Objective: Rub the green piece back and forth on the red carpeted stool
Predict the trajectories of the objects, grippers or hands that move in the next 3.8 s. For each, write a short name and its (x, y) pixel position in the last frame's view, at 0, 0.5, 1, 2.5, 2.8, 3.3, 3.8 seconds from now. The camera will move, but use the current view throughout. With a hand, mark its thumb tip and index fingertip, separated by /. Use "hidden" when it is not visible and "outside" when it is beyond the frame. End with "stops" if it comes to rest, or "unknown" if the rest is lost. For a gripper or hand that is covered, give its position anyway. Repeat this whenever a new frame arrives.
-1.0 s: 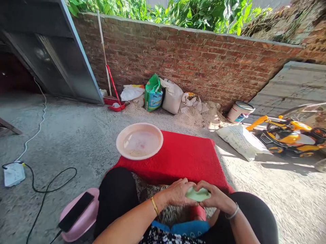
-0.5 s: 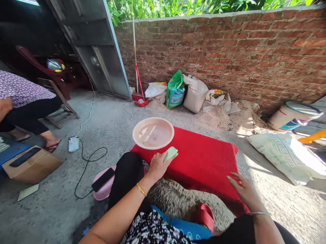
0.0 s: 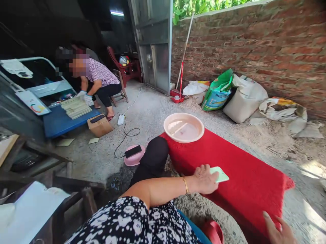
light green plastic piece: (218, 175) (208, 158) (208, 146) (210, 139) (248, 172) (210, 137) (264, 194)
left hand: (218, 183)/(217, 173) (208, 167)/(208, 156) (212, 153)/(208, 147) (214, 144)/(209, 139) (250, 183)/(247, 172) (215, 142)/(210, 137) (265, 207)/(262, 196)
right hand: (264, 212)/(271, 214) (263, 202)/(279, 214) (262, 203)/(277, 214) (259, 205)/(279, 214) (260, 205)/(278, 214) (259, 205)/(279, 215) (262, 207)/(279, 214)

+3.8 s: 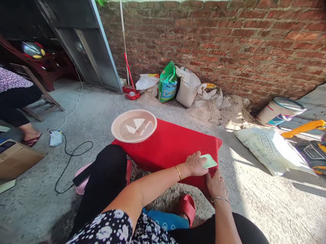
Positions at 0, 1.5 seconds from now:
light green plastic piece: (207, 161) (157, 177)
left hand: (209, 171)/(206, 163) (155, 178)/(157, 173)

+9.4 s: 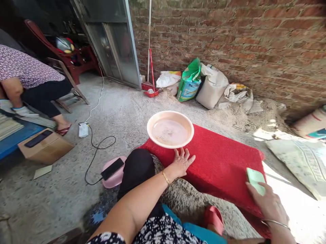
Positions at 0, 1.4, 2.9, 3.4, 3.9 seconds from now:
light green plastic piece: hidden (171, 158) (229, 171) (200, 166) (261, 196)

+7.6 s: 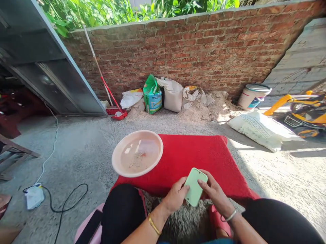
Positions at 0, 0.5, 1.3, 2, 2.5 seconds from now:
light green plastic piece: (195, 187) (204, 188) (167, 163) (194, 153) (169, 140)
left hand: (190, 188)/(193, 183) (211, 209)/(202, 182) (173, 169)/(167, 161) (200, 160)/(194, 151) (175, 142)/(168, 140)
right hand: (198, 181)/(196, 174) (207, 181)/(205, 176) (220, 204)/(213, 203) (209, 231)/(200, 225) (210, 239)/(201, 228)

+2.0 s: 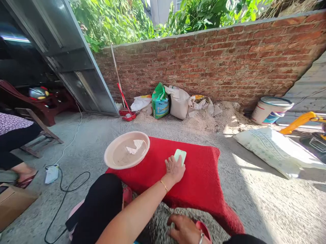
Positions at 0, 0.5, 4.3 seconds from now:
light green plastic piece: (179, 158) (159, 142) (167, 148)
left hand: (183, 165)/(180, 156) (164, 145)/(159, 142) (172, 154)/(168, 147)
right hand: (172, 233)/(166, 226) (172, 242)/(168, 230) (176, 229)/(173, 224)

